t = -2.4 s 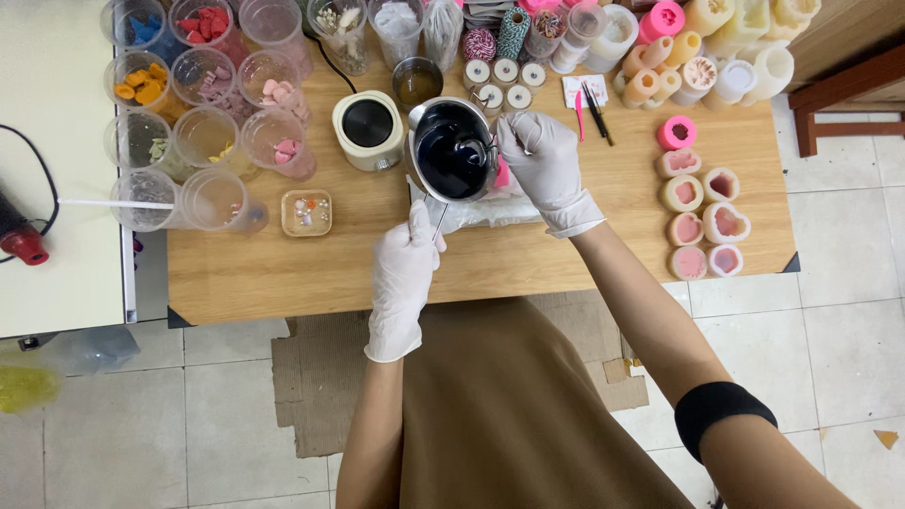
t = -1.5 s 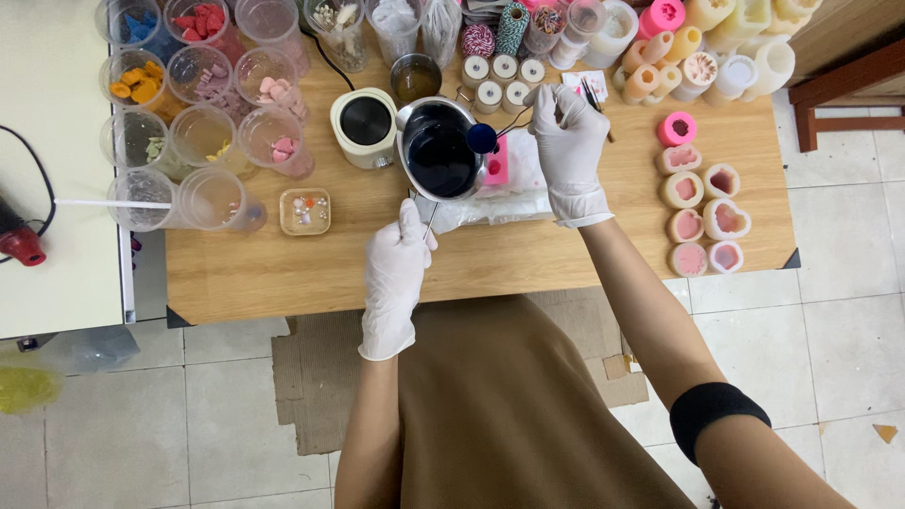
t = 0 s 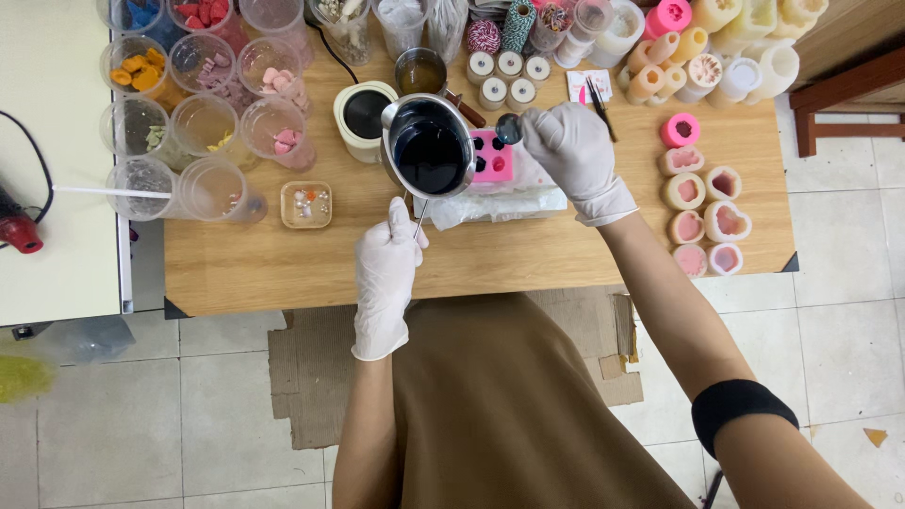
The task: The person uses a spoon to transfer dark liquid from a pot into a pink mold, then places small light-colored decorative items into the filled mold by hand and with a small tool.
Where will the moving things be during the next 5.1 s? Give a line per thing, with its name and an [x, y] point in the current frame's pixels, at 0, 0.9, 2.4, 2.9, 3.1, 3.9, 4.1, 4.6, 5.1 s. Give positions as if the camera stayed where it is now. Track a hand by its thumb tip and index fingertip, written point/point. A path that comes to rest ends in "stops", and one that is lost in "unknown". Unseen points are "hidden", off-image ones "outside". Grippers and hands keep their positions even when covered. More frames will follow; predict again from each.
steel melting pot with wire handle: [428, 147] [457, 147] [430, 149] [428, 148] [429, 147] [459, 149] stops
small metal ladle spoon: [512, 129] [484, 148] [513, 130] [508, 131] [516, 123] [486, 149] [486, 152] [488, 152] [493, 148]
left hand: [398, 200]/[421, 249] [424, 199]/[444, 249] [399, 200]/[422, 248] [398, 200]/[421, 250] [399, 198]/[421, 249] [427, 201]/[444, 254] stops
right hand: [524, 119]/[534, 126] [514, 116]/[515, 124] [538, 113]/[541, 116] [524, 129]/[529, 127] [543, 103]/[546, 109] [513, 124]/[517, 129] [520, 119]/[517, 128] [532, 107]/[523, 122] [540, 106]/[530, 119]

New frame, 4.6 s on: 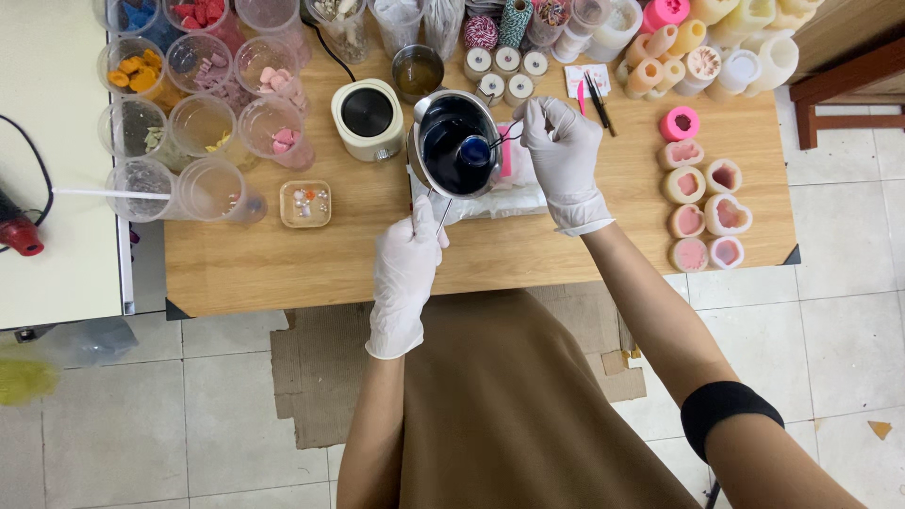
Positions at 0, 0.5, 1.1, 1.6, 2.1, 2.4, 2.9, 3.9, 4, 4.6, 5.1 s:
steel melting pot with wire handle: [457, 146] [454, 146] [431, 145] [430, 145] [433, 146] [440, 147] [453, 147] [435, 150] [435, 151] [438, 152] [445, 153]
small metal ladle spoon: [484, 148] [489, 145] [513, 145] [515, 139] [509, 142] [497, 131] [479, 156] [518, 151] [518, 150] [513, 149] [484, 149]
left hand: [425, 200]/[442, 250] [424, 201]/[442, 249] [399, 199]/[422, 249] [399, 200]/[423, 248] [402, 199]/[424, 248] [409, 201]/[431, 250] [421, 202]/[442, 253] [403, 203]/[426, 253] [403, 203]/[426, 252] [406, 205]/[426, 254] [409, 206]/[430, 254]
right hand: [527, 103]/[519, 118] [535, 102]/[526, 115] [557, 107]/[549, 120] [545, 120]/[545, 125] [529, 136]/[535, 141] [540, 113]/[536, 122] [511, 128]/[510, 134] [561, 120]/[554, 131] [559, 122]/[553, 130] [529, 148]/[534, 150] [514, 128]/[515, 133]

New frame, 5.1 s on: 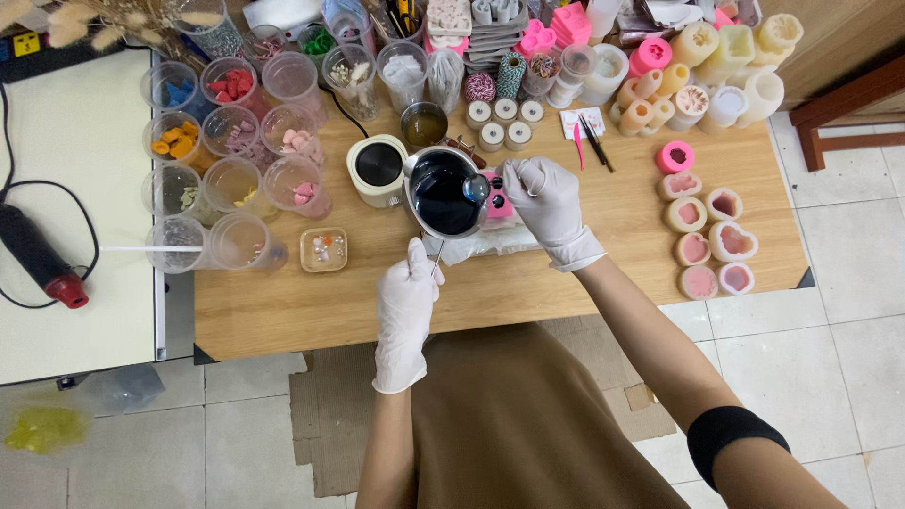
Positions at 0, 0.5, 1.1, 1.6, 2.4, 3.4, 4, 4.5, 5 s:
steel melting pot with wire handle: [447, 192] [451, 193] [444, 193] [434, 193] [432, 194] [425, 193] [420, 189] [382, 190] [373, 169]
small metal ladle spoon: [482, 187] [473, 198] [489, 187] [514, 189] [510, 190] [514, 164] [446, 166] [383, 213] [390, 185]
left hand: [416, 241]/[437, 285] [421, 242]/[441, 287] [415, 241]/[437, 286] [406, 242]/[429, 287] [406, 242]/[428, 287] [399, 243]/[424, 285] [391, 243]/[420, 281] [363, 252]/[396, 281] [353, 228]/[384, 253]
right hand: [508, 166]/[509, 172] [497, 170]/[497, 177] [532, 150]/[524, 161] [556, 156]/[548, 167] [540, 165]/[539, 169] [561, 127]/[551, 138] [499, 130]/[489, 140] [391, 212]/[397, 203] [414, 260]/[414, 226]

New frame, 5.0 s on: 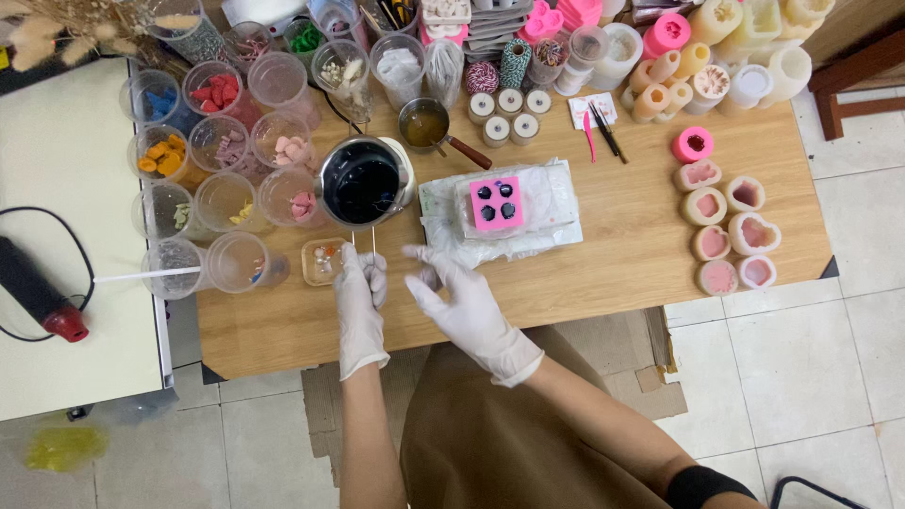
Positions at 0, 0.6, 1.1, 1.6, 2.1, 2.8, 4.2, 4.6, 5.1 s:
steel melting pot with wire handle: [363, 182] [351, 161] [353, 163] stops
small metal ladle spoon: [382, 201] [364, 179] [375, 180] stops
thin pink plastic tool: [588, 136] [588, 136] [588, 136] [588, 136] [588, 136] [594, 138] [498, 180] stops
left hand: [346, 244]/[380, 268] [338, 212]/[372, 232] [352, 220]/[389, 235] [568, 425]/[548, 401] [565, 362]/[559, 312] [470, 268]/[428, 226] [480, 264]/[455, 228] stops
right hand: [411, 287]/[410, 250] [515, 334]/[510, 305] [561, 292]/[558, 268] [592, 167]/[594, 160] [591, 138]/[592, 135] [602, 153]/[599, 147] [506, 179]/[497, 177] stops

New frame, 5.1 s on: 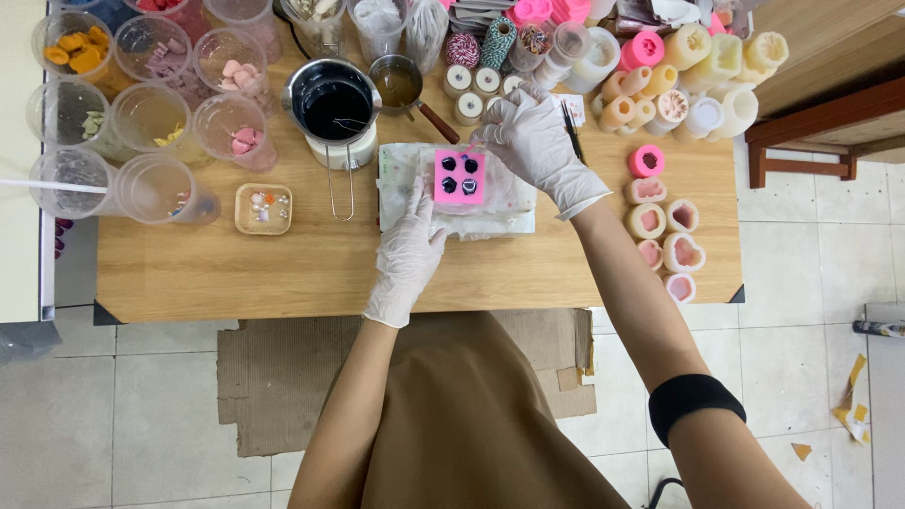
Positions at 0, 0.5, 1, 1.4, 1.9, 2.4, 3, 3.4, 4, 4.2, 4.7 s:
thin pink plastic tool: [478, 146] [479, 146] [480, 145] [482, 146] [388, 86] [381, 103] [395, 93] [465, 120] [468, 143] stops
right hand: [488, 147]/[483, 140] [491, 149]/[486, 142] [494, 151]/[489, 142] [497, 145]/[490, 139] [402, 85]/[390, 75] [396, 102]/[391, 94] [406, 88]/[399, 81] [477, 122]/[475, 100] [482, 144]/[473, 138] [482, 147]/[471, 140] [487, 150]/[475, 146]

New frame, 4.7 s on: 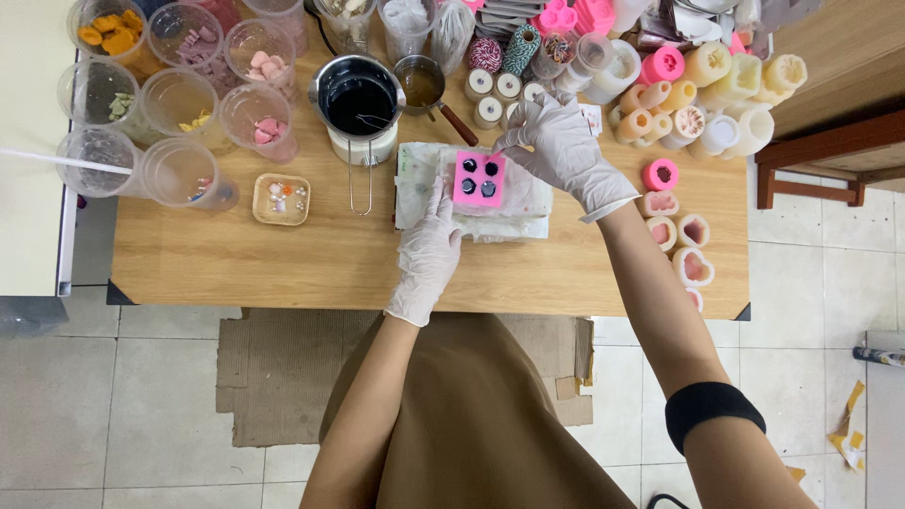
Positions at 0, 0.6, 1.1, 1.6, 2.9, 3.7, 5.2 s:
thin pink plastic tool: [499, 150] [500, 146] [503, 147] [500, 148] [502, 150] [436, 97] [408, 87]
right hand: [512, 156]/[500, 152] [515, 148]/[512, 139] [519, 149]/[511, 139] [514, 150]/[509, 142] [517, 151]/[515, 142] [460, 100]/[453, 91] [422, 67]/[432, 74]

